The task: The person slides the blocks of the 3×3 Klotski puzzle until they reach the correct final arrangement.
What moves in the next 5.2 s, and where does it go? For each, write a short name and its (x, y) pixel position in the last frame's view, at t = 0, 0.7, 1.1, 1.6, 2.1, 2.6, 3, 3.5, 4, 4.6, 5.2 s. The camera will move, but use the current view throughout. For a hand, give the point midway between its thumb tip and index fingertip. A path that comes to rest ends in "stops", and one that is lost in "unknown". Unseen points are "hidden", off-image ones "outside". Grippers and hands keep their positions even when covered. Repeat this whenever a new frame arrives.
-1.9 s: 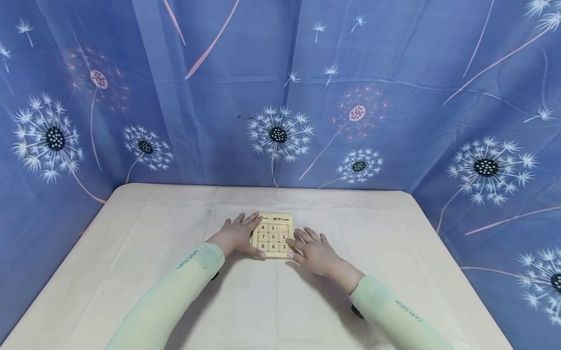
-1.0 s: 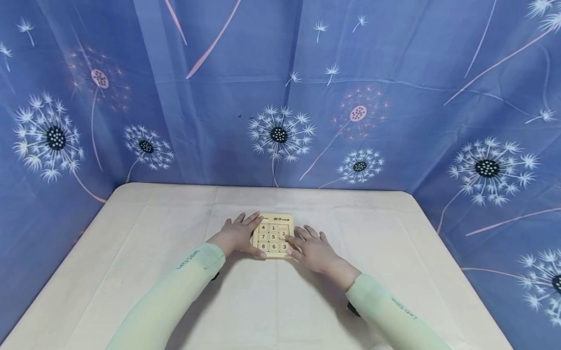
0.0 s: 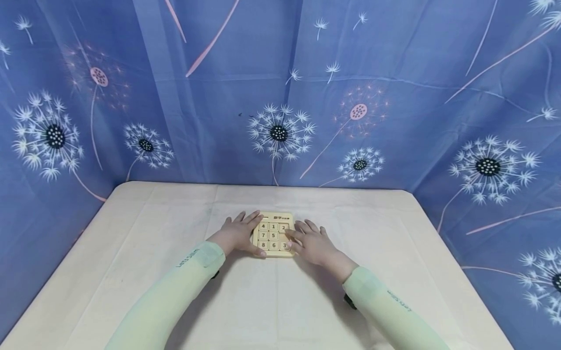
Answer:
right hand: (290, 237) (290, 236) (290, 239) (292, 253) stops

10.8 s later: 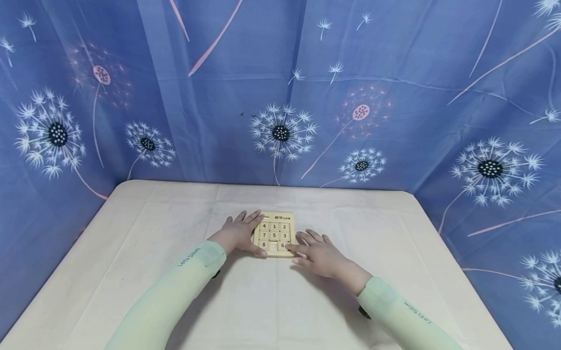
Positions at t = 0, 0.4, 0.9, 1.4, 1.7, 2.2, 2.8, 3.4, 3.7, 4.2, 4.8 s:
right hand: (293, 253) (294, 253) (296, 253) (283, 250) (275, 251) (272, 253) (275, 254) (280, 254) (282, 255) unknown

